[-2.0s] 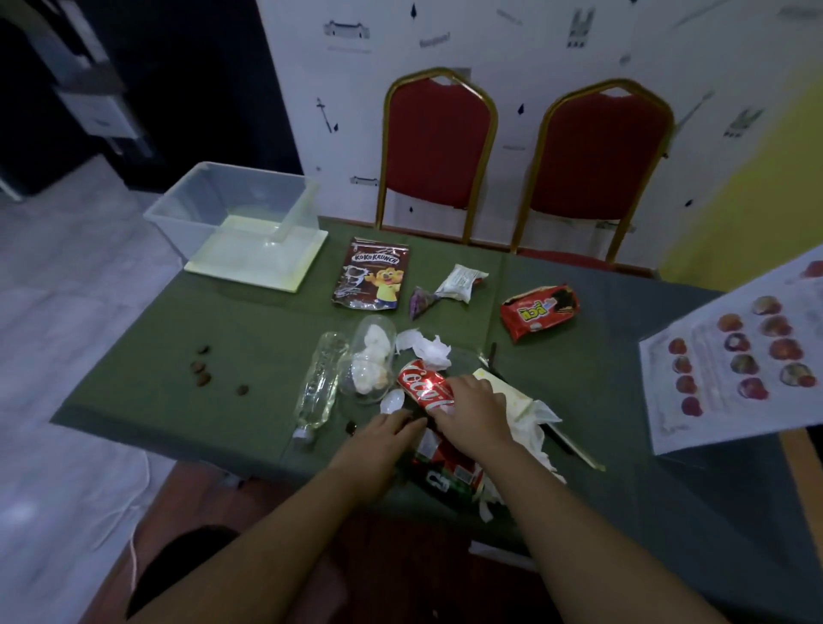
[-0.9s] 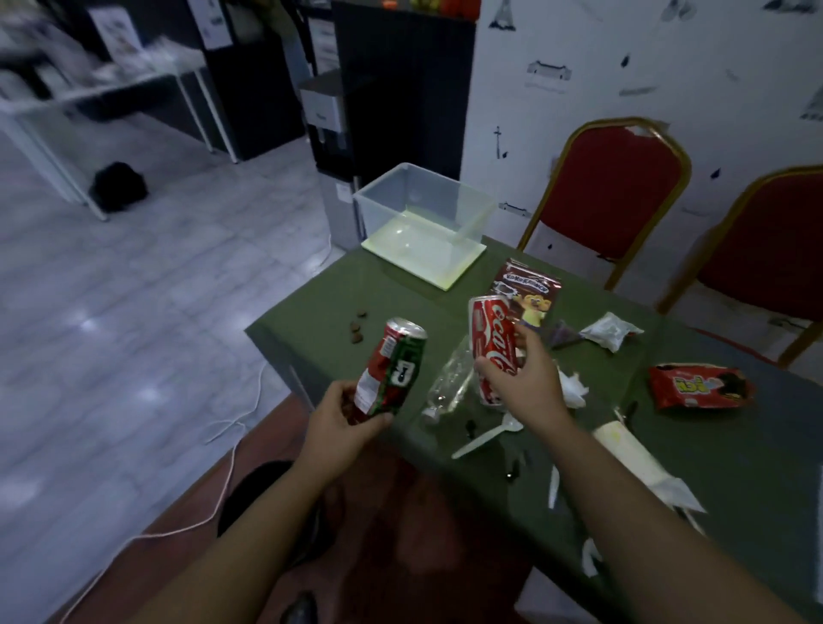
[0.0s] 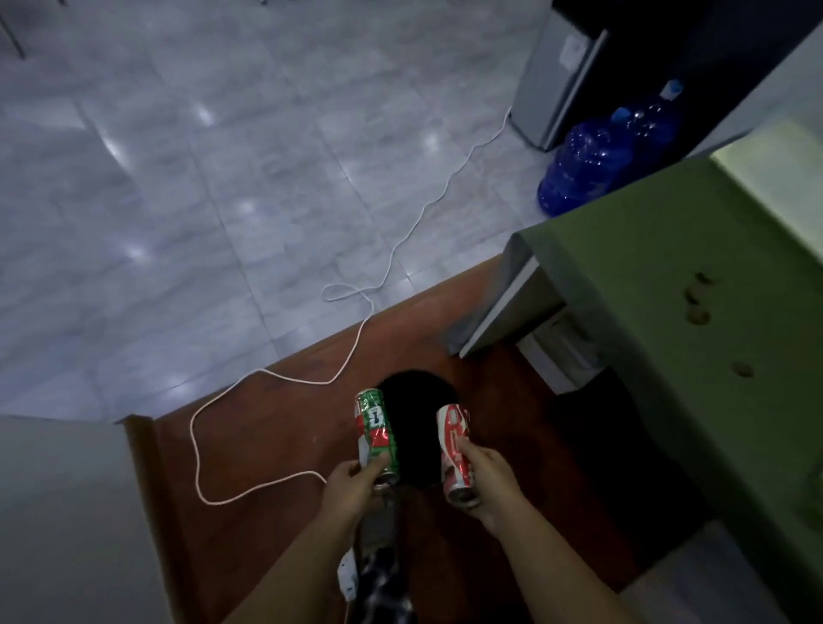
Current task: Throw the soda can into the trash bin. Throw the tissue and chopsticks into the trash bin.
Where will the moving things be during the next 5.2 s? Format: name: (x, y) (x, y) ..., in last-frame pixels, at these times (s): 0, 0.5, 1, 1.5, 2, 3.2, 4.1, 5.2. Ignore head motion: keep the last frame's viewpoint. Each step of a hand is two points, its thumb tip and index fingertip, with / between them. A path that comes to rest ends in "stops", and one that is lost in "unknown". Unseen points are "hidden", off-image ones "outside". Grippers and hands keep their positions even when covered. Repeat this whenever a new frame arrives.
red Coca-Cola can: (455, 450) (438, 439) (419, 411) hidden hidden hidden hidden hidden
green and red soda can: (375, 435) (392, 420) (407, 410) hidden hidden hidden hidden hidden
large crumpled white tissue: (639, 414) (456, 446) (437, 444) (561, 352) outside outside outside outside
left hand: (388, 457)/(385, 473) (402, 431)/(396, 445) (401, 422)/(381, 423) (534, 328)/(520, 307) outside outside outside outside
right hand: (452, 441)/(454, 450) (434, 431)/(435, 442) (444, 418)/(453, 432) (559, 326)/(561, 329) outside outside outside outside

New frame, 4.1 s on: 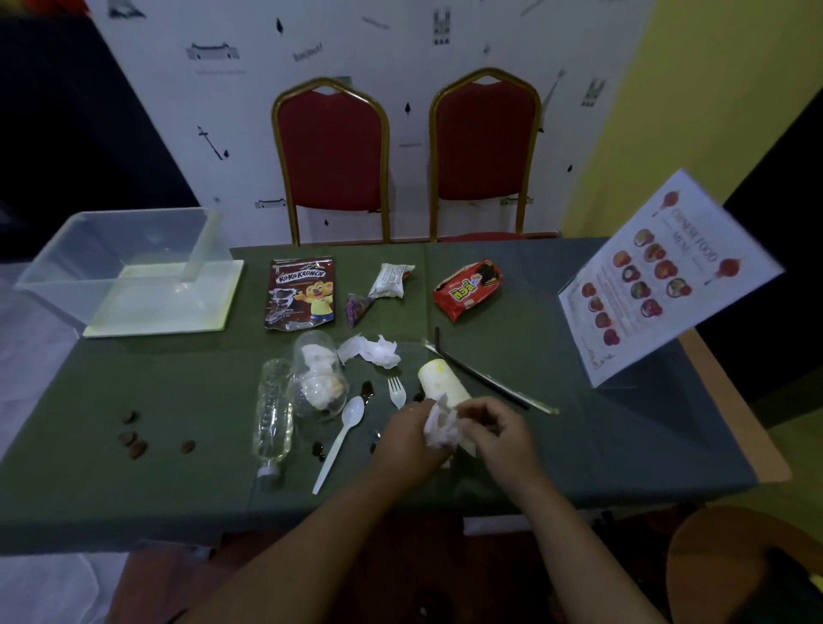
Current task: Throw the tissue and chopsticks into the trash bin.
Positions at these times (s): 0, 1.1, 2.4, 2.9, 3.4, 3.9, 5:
large crumpled white tissue: (444, 427) (419, 416) (296, 386) outside outside outside outside
pale yellow paper cup: (442, 385) (437, 382) (313, 349) outside outside outside hidden
chopsticks: (491, 380) (469, 376) (319, 342) outside outside outside outside
left hand: (453, 437)/(450, 424) (434, 435)/(425, 411) (294, 407)/(279, 398) outside outside outside outside
right hand: (465, 419)/(462, 410) (494, 409)/(496, 407) (319, 371)/(318, 375) outside outside outside outside

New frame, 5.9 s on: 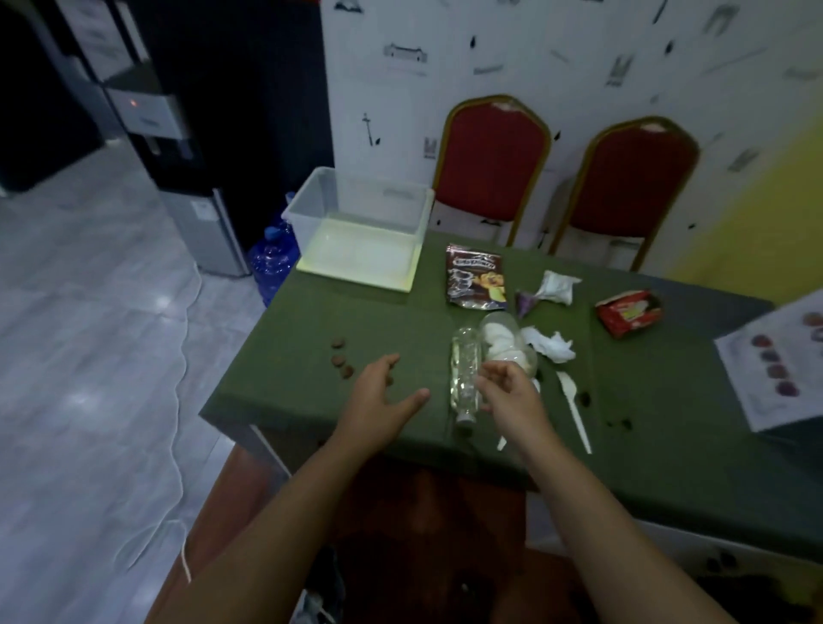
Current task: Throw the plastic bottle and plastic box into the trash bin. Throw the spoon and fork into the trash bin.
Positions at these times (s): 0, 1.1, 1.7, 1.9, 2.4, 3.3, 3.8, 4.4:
clear plastic bottle: (465, 373) (465, 360) (269, 431) (194, 520) outside (250, 618) hidden hidden
small clear plastic container with white contents: (505, 344) (499, 340) (314, 393) (252, 463) (306, 584) (291, 593) stops
left hand: (426, 393)/(396, 358) (483, 389)/(465, 361) (294, 468)/(263, 449) (223, 558)/(193, 542) outside (262, 611)/(243, 623) (271, 524)/(253, 503) (456, 419)/(439, 381)
right hand: (477, 377)/(479, 368) (496, 369)/(510, 332) (309, 457)/(314, 398) (242, 543)/(244, 475) outside/(289, 580) (286, 596)/(303, 548) (264, 495)/(285, 452) (512, 404)/(528, 385)

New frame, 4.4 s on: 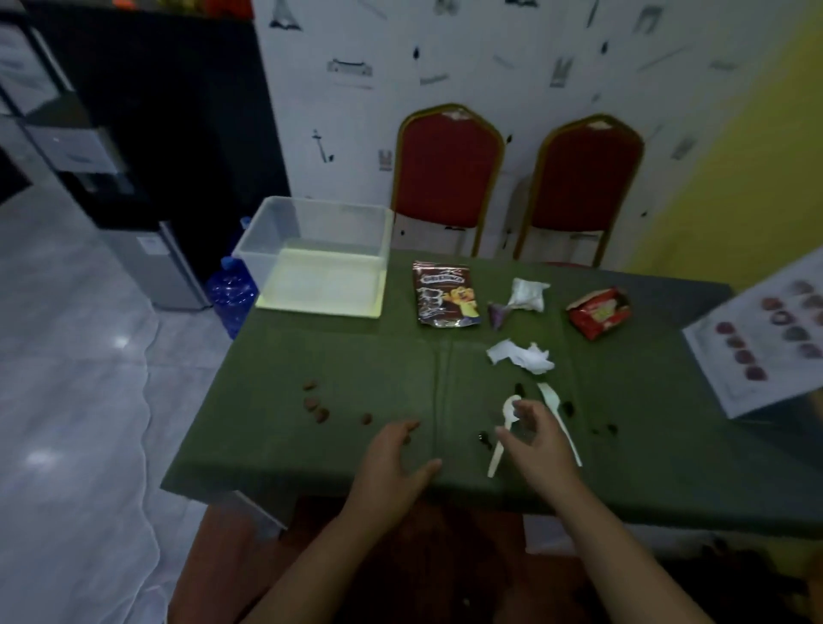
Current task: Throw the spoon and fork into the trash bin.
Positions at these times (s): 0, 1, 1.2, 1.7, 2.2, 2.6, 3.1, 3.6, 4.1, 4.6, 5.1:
white plastic spoon: (503, 434) (515, 412) (517, 411) (520, 423) (520, 407) (481, 402) (437, 411) (255, 558) outside outside hidden
white plastic fork: (559, 419) (557, 412) (547, 415) (550, 414) (526, 409) (484, 404) (441, 413) (261, 556) outside outside hidden
small crumpled white tissue: (521, 356) (521, 356) (521, 356) (521, 356) (521, 356) (511, 360) (486, 362) (314, 489) outside outside outside
left hand: (440, 462)/(418, 421) (517, 427)/(511, 428) (513, 426)/(520, 428) (525, 428)/(525, 429) (535, 414)/(532, 416) (493, 405)/(492, 408) (447, 413)/(444, 414) (273, 550)/(273, 552) outside outside outside
right hand: (495, 434)/(509, 411) (567, 438)/(570, 439) (565, 441)/(570, 440) (563, 441)/(573, 447) (534, 422)/(546, 432) (527, 358)/(525, 330) (493, 358)/(486, 354) (327, 495)/(317, 493) outside outside/(293, 619) (231, 607)/(240, 595)

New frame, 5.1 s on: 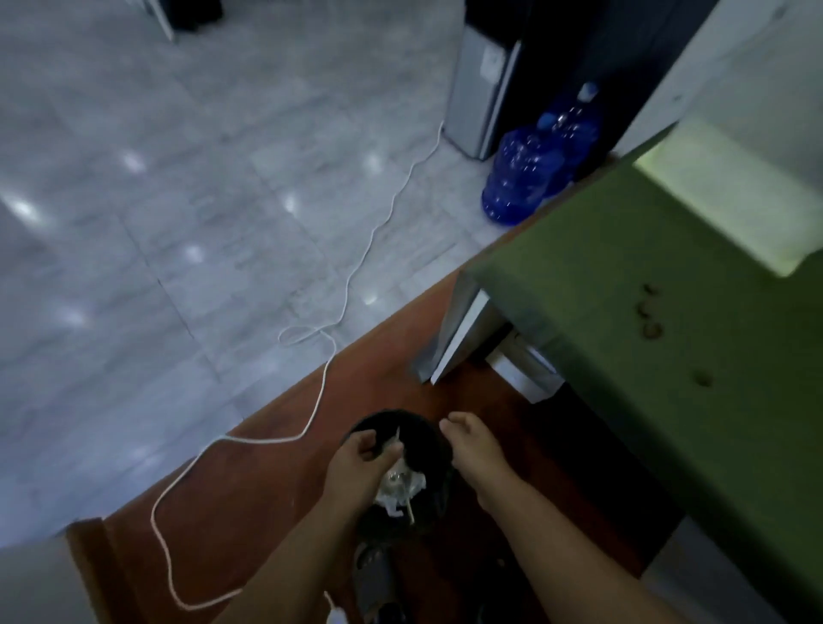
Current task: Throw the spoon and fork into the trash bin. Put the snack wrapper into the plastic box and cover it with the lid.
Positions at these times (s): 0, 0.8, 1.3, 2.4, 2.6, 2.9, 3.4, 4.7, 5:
large clear plastic box: (752, 167) (752, 167) (752, 167) (768, 159) (763, 165) (782, 158) outside outside outside
left hand: (402, 442)/(381, 430) outside/(741, 121) outside outside/(782, 19) (819, 34)/(771, 32) outside/(797, 21) outside outside outside
right hand: (447, 415)/(449, 411) outside outside outside outside outside outside outside outside

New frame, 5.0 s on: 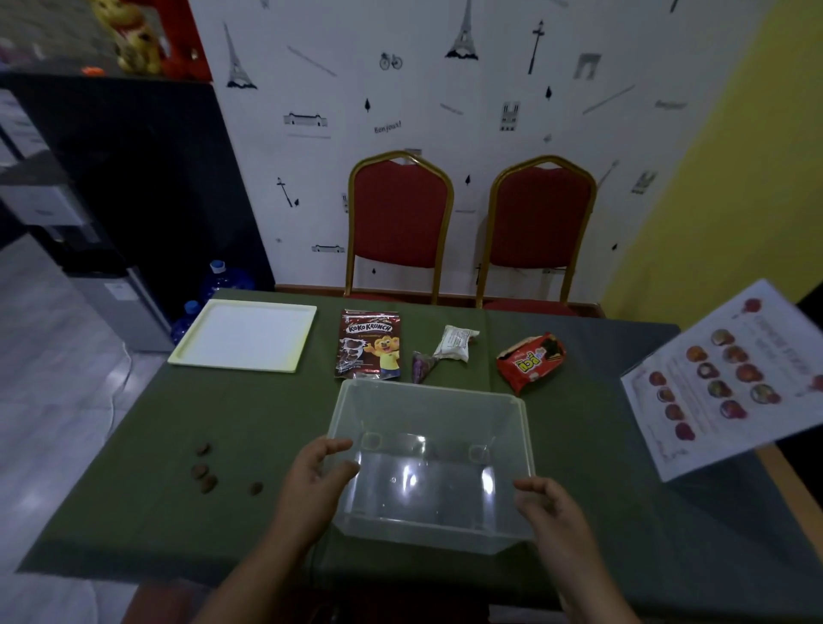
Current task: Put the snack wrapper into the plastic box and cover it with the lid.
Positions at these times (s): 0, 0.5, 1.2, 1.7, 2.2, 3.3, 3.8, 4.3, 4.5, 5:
brown Koko Krunch snack wrapper: (369, 344) (369, 344) (369, 344) (367, 340) (366, 335) (397, 448) (392, 459) (397, 467) (399, 467) (398, 475)
left hand: (358, 465)/(355, 445) (355, 470)/(352, 448) (325, 353)/(310, 334) (352, 326)/(339, 329) (358, 324)/(349, 327) (393, 477)/(388, 455) (401, 494)/(390, 475) (402, 507)/(387, 482) (403, 488)/(393, 482) (428, 351)/(411, 329)
right hand: (514, 499)/(510, 494) (508, 498)/(506, 488) (432, 349)/(434, 340) (390, 322)/(387, 328) (390, 321)/(385, 328) (436, 469)/(421, 473) (401, 483)/(397, 490) (414, 483)/(411, 492) (420, 476)/(413, 483) (468, 364)/(460, 364)

